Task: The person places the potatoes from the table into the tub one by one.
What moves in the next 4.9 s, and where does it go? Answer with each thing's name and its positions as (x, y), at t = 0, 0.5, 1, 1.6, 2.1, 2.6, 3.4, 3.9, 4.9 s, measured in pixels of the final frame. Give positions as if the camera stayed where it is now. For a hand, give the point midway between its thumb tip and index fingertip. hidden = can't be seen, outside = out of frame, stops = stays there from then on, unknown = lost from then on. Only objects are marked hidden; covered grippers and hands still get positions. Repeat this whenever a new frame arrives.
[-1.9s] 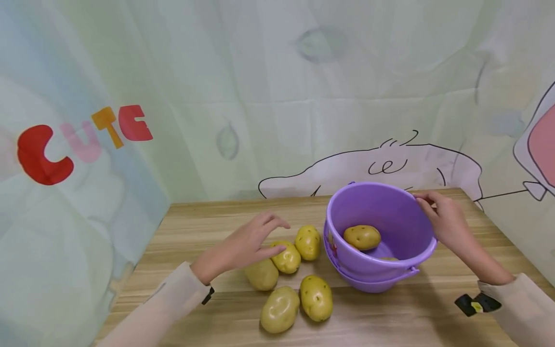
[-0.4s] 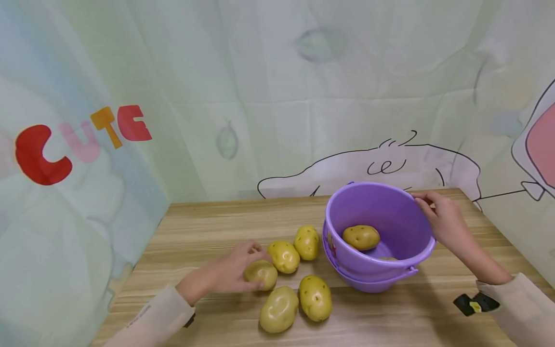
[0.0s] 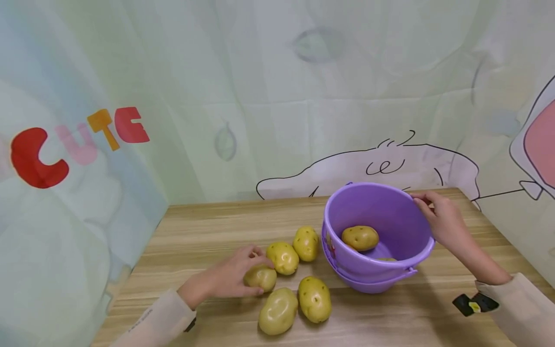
pale tan potato: (260, 277) (261, 277) (261, 276) (259, 276) (257, 274) (256, 269) (261, 258) (267, 251) (283, 236)
left hand: (259, 276) (260, 276) (261, 278) (259, 277) (257, 275) (257, 267) (262, 257) (267, 251) (282, 238)

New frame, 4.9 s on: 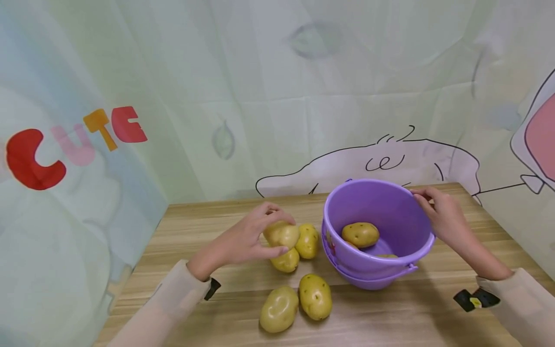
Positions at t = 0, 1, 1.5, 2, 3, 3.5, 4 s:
pale tan potato: (282, 234) (309, 217) (324, 214) (337, 214) (368, 242) stops
left hand: (281, 236) (308, 221) (323, 218) (335, 219) (347, 222) (331, 219) (317, 217)

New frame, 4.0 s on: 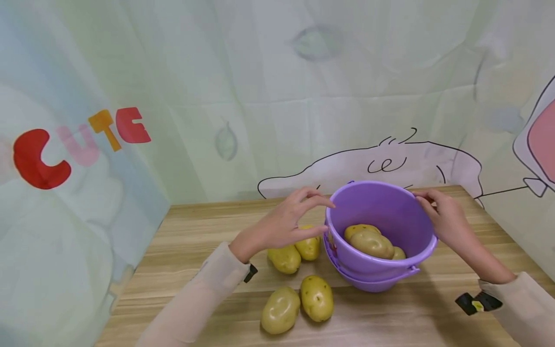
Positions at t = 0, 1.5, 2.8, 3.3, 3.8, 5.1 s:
left hand: (319, 218) (295, 236) (286, 259) stops

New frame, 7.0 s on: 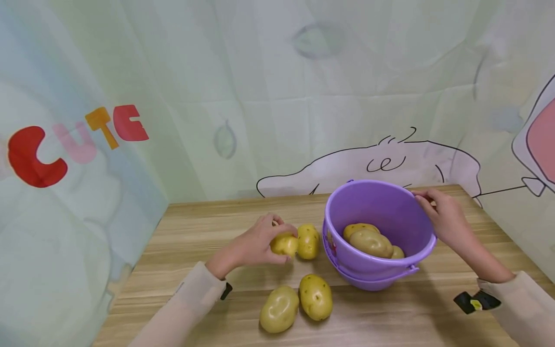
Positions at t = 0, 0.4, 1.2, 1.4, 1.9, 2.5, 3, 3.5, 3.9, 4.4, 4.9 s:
yellow spotted potato: (284, 244) (287, 239) (297, 228) (301, 225) (311, 218) (327, 213) (341, 213) (348, 216) (348, 236) stops
left hand: (284, 247) (286, 241) (296, 232) (300, 228) (310, 222) (325, 219) (338, 221) (345, 225) (345, 223) (337, 221) (329, 217)

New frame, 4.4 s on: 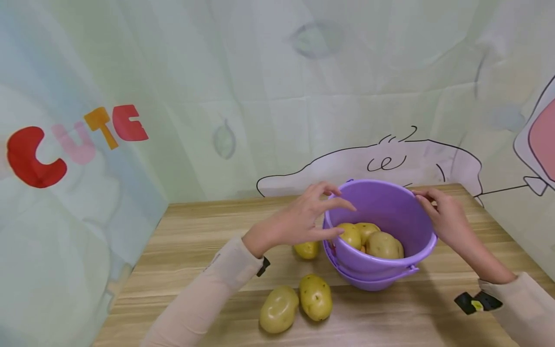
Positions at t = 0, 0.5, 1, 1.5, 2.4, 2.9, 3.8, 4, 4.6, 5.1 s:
left hand: (336, 221) (328, 217) (317, 212) (307, 215) (304, 228) (305, 236) (307, 243) (306, 244) stops

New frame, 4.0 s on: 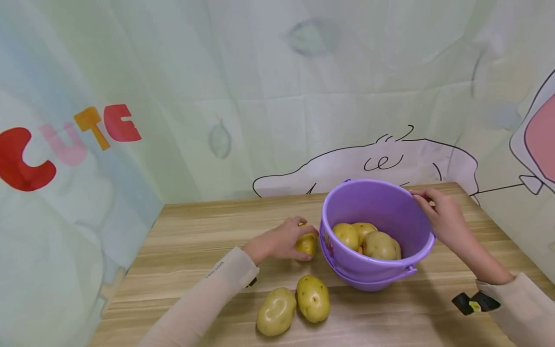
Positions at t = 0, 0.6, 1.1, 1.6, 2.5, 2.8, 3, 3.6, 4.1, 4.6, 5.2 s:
yellow spotted potato: (305, 242) (305, 243) (306, 243) (305, 244) (302, 245) (300, 244) (299, 243) (297, 240) (296, 239) (298, 235) (303, 231)
left hand: (304, 245) (303, 248) (303, 249) (303, 250) (299, 249) (296, 247) (296, 246) (294, 243) (293, 241) (295, 238) (301, 233)

